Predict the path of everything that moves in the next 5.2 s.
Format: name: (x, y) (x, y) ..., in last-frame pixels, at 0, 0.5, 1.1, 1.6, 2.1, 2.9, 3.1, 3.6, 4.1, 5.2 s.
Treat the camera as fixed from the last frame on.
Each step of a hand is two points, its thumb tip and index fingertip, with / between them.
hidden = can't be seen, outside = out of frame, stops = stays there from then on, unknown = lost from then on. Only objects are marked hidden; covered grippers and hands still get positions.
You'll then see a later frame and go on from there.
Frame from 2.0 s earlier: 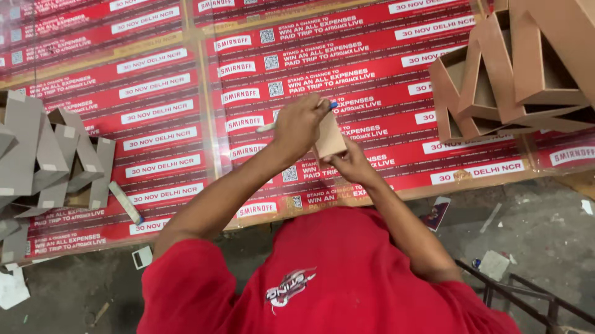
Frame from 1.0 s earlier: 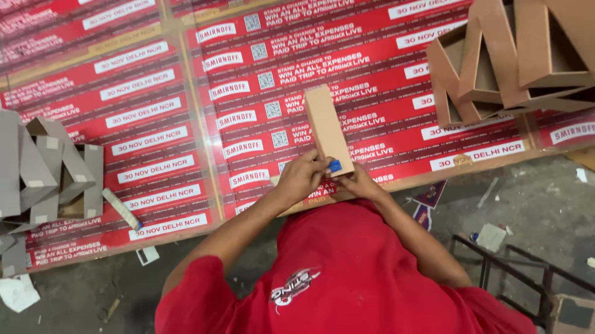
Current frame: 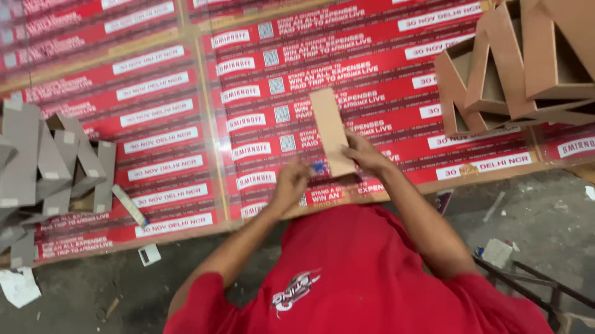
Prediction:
blue-tipped white smoothing tool: (299, 176) (308, 165) (308, 117) (298, 154) (335, 190) (352, 118) (359, 85) (353, 140) (319, 159) (326, 170)
brown cardboard box tray: (332, 133) (328, 133) (343, 133) (362, 151) (358, 152) (343, 138) (352, 139) (353, 135) (337, 131) hidden
left hand: (308, 170)/(314, 165) (324, 161)/(332, 149) (336, 123)/(336, 116) (305, 150)/(307, 141) (356, 193)/(355, 189) (365, 124)/(365, 117) (368, 104)/(375, 97) (354, 168)/(360, 163) (322, 146)/(324, 144) (328, 154)/(334, 152)
right hand: (338, 146)/(333, 132) (336, 156)/(331, 150) (340, 153)/(336, 148) (370, 138)/(386, 110) (360, 195)/(372, 148) (358, 189)/(374, 159) (355, 184)/(366, 159) (366, 180)/(373, 154) (372, 146)/(372, 134) unknown

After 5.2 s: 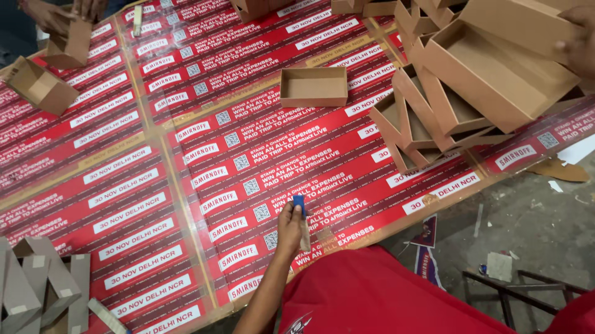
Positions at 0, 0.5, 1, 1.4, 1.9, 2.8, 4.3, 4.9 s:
blue-tipped white smoothing tool: (301, 221) (305, 220) (283, 196) (290, 212) (270, 195) (278, 232) (253, 181) (261, 178)
brown cardboard box tray: (314, 86) (311, 85) (292, 164) (299, 195) (292, 185) (286, 201) (292, 193) (296, 188)
left hand: (298, 205)/(304, 202) (296, 209)/(300, 206) (288, 198)/(283, 179) (298, 205)/(302, 189) (285, 190)/(285, 185) (289, 230)/(290, 215) (263, 165)/(261, 157) (273, 174)/(275, 164)

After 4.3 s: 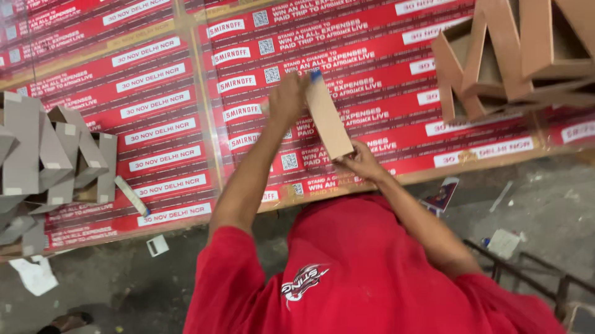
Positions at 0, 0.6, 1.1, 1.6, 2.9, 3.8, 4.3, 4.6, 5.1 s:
blue-tipped white smoothing tool: (291, 93) (300, 92) (292, 162) (302, 142) (283, 146) (269, 81) (313, 166) (284, 158) (302, 149)
brown cardboard box tray: (327, 119) (333, 115) (324, 115) (332, 114) (325, 120) (319, 123) (318, 124) (317, 123) (312, 123)
left hand: (306, 78)/(306, 68) (314, 90)/(319, 80) (293, 159)/(297, 147) (312, 138)/(313, 122) (290, 143)/(288, 148) (286, 67)/(280, 73) (326, 173)/(330, 166) (291, 158)/(293, 148) (307, 144)/(316, 130)
right hand: (337, 157)/(336, 145) (339, 150)/(337, 142) (335, 142)/(330, 120) (333, 141)/(331, 130) (334, 151)/(327, 135) (330, 167)/(327, 164) (335, 168)/(330, 161) (328, 148)/(323, 132) (322, 140)/(316, 128)

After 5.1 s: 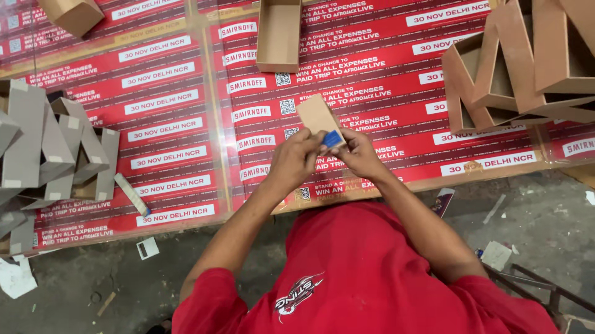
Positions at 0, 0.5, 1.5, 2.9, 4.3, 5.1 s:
blue-tipped white smoothing tool: (311, 148) (308, 113) (316, 167) (306, 149) (284, 147) (306, 113)
brown cardboard box tray: (321, 123) (337, 116) outside hidden hidden hidden
brown cardboard box tray: (279, 33) (279, 33) (279, 33) (311, 110) (316, 120) (330, 130)
left hand: (317, 144)/(326, 130) (329, 114)/(334, 108) (326, 164)/(325, 153) (311, 148)/(319, 130) (289, 143)/(287, 125) (328, 118)/(334, 114)
right hand: (331, 141)/(325, 129) (337, 146)/(334, 132) outside (335, 152)/(327, 149) (328, 146)/(323, 127) (331, 150)/(329, 134)

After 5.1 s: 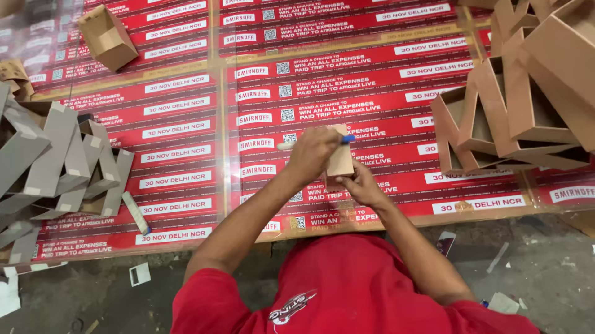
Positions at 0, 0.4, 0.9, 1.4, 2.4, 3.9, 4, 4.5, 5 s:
blue-tipped white smoothing tool: (316, 143) (302, 185) (317, 184) (321, 128) (318, 168) (292, 126) (289, 114) (316, 197) (297, 205)
brown cardboard box tray: (337, 158) (335, 164) (326, 159) (334, 150) (331, 154) (337, 154) (338, 156) (340, 156) (543, 46)
left hand: (335, 149)/(341, 146) (307, 188)/(316, 185) (325, 177)/(331, 172) (334, 126)/(334, 124) (322, 163)/(334, 153) (306, 112)/(301, 117) (305, 100)/(301, 103) (322, 201)/(328, 199) (301, 193)/(300, 186)
right hand: (336, 180)/(334, 166) (340, 173)/(333, 155) (338, 191)/(333, 184) (345, 182)/(340, 176) (332, 176)/(328, 169) (345, 198)/(342, 196) (346, 197)/(343, 194) (350, 188)/(341, 176) (583, 146)/(571, 136)

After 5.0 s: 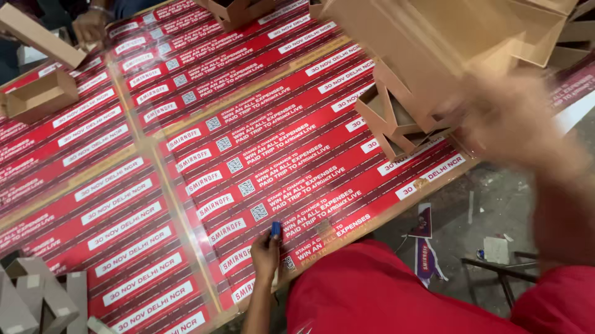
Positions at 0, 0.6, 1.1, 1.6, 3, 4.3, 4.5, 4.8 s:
blue-tipped white smoothing tool: (275, 249) (278, 253) (278, 250) (275, 255) (264, 201) (258, 211) (265, 212) (274, 222)
brown cardboard box tray: (409, 46) outside outside hidden hidden hidden hidden hidden
brown cardboard box tray: hidden hidden hidden (220, 149) (285, 196) (278, 191) (285, 196) (281, 199)
left hand: (275, 235)/(271, 228) (279, 238)/(276, 231) (280, 234)/(275, 228) (269, 235)/(270, 233) (271, 193)/(268, 191) (265, 206)/(262, 195) (275, 206)/(273, 194) (278, 217)/(282, 205)
right hand: (470, 109)/(459, 105) (538, 10)/outside (522, 15)/outside (408, 91)/(420, 56) (306, 227)/(300, 215) (295, 220)/(286, 207) (294, 215)/(288, 207) (294, 223)/(288, 218)

